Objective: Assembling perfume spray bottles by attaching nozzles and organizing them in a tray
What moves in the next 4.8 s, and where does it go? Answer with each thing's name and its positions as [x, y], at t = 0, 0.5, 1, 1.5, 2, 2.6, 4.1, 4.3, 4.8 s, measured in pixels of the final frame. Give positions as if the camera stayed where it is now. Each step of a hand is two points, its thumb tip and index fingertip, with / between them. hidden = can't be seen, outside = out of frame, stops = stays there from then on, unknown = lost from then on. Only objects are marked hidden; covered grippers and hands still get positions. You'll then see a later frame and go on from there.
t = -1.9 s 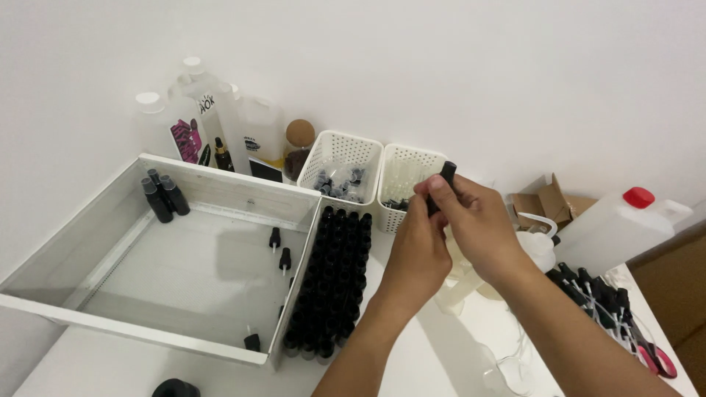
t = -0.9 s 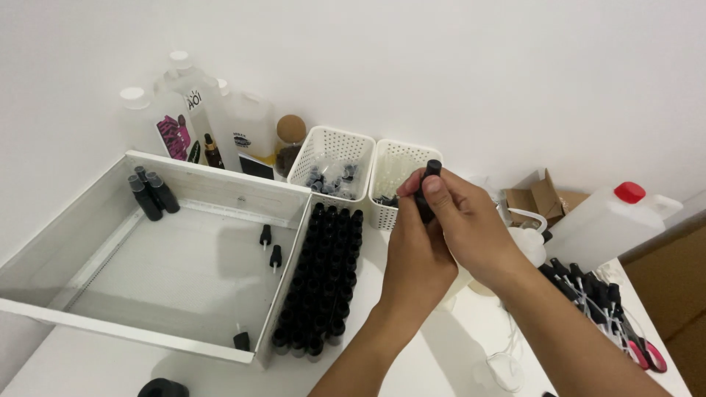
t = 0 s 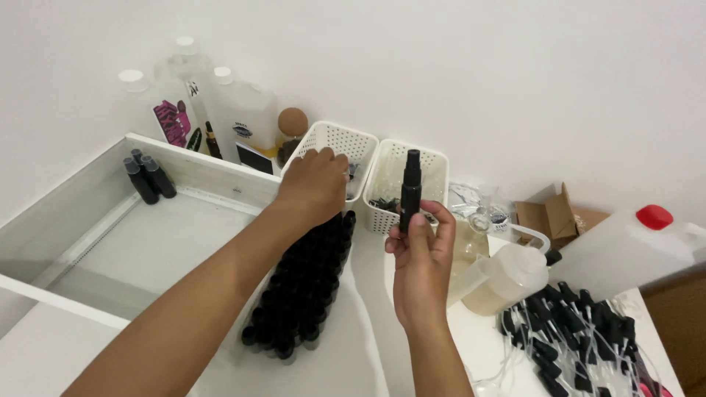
black spray bottle: [410, 192] [421, 187] [423, 188] [404, 189] [422, 194] [405, 183] [143, 171] [141, 174] [127, 173]
small clear cap: hidden hidden hidden [389, 141] [425, 156] [406, 143] [139, 150] [137, 152] [133, 156]
left hand: [341, 181]/[344, 171] [329, 175]/[332, 172] [329, 167]/[335, 163] [389, 137]/[398, 132] [429, 135]/[445, 171] [410, 128]/[403, 153] [145, 178]/[152, 177] [152, 178]/[143, 169] [142, 178]/[127, 163]
right hand: [419, 217]/[424, 207] [427, 215]/[424, 199] [428, 214]/[427, 198] [413, 215]/[407, 200] [430, 218]/[439, 217] [435, 228]/[460, 215] [432, 229]/[437, 215] stops

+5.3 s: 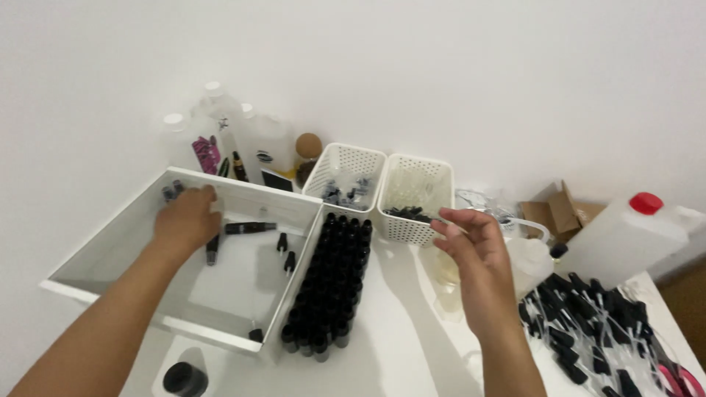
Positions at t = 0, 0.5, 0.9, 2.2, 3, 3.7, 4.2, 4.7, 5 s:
black spray bottle: [249, 228] [249, 228] [249, 228] [263, 225] [232, 216] [206, 209] stops
black spray bottle: [212, 249] [219, 229] [208, 208] [192, 200] stops
left hand: [212, 216]/[211, 205] [210, 250]/[211, 233] [196, 204]/[204, 201] [248, 224]/[249, 216] [202, 207]/[214, 204] [192, 199]/[200, 196] [193, 199]/[205, 191] [362, 246]/[361, 239] [438, 263]/[441, 240]
right hand: [453, 228]/[453, 217] [469, 230]/[469, 222] [462, 230]/[462, 223] [448, 233]/[447, 224] [446, 231]/[445, 224] [440, 233]/[440, 225] [442, 232]/[441, 223] [578, 259]/[579, 243] [600, 249]/[605, 241]

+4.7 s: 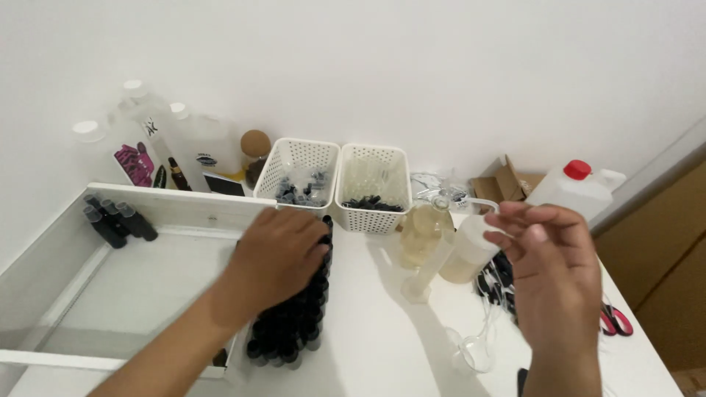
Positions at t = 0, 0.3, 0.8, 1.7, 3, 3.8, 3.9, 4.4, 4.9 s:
clear plastic measuring cylinder: [434, 265] [434, 265] [441, 266] [381, 235] stops
glass bottle of pale yellow liquid: [426, 233] [426, 233] [426, 233] [422, 245] [439, 254] stops
left hand: [322, 246]/[320, 239] [400, 250]/[401, 227] [433, 290]/[422, 267] [376, 269]/[368, 250] [380, 272]/[374, 249] stops
right hand: [529, 234]/[528, 220] [545, 219]/[548, 212] [468, 233]/[463, 218] [406, 260]/[448, 226] [420, 261]/[440, 202] [418, 256]/[422, 207] [416, 257]/[422, 208] [421, 255]/[421, 199] [424, 256]/[421, 199]

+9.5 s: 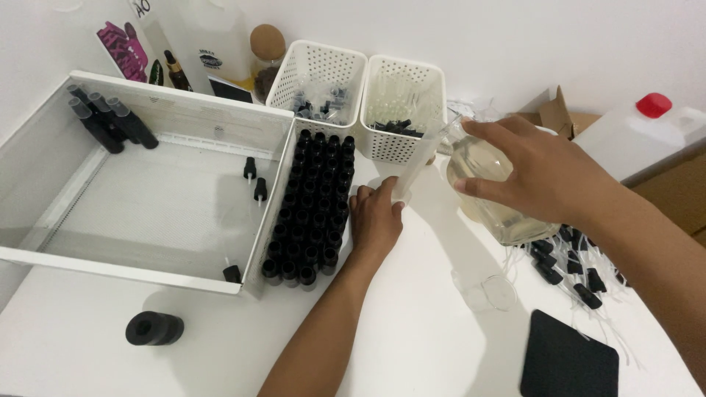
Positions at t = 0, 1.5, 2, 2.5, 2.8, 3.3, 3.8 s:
glass bottle of pale yellow liquid: [491, 185] [490, 185] [489, 185] [451, 186] [455, 179] [462, 169] [460, 169]
right hand: [463, 187]/[466, 123] [460, 185]/[467, 121] [461, 187]/[468, 122] [437, 199]/[469, 152] [446, 185]/[483, 141] [455, 176]/[506, 141] [538, 193]/[589, 175]

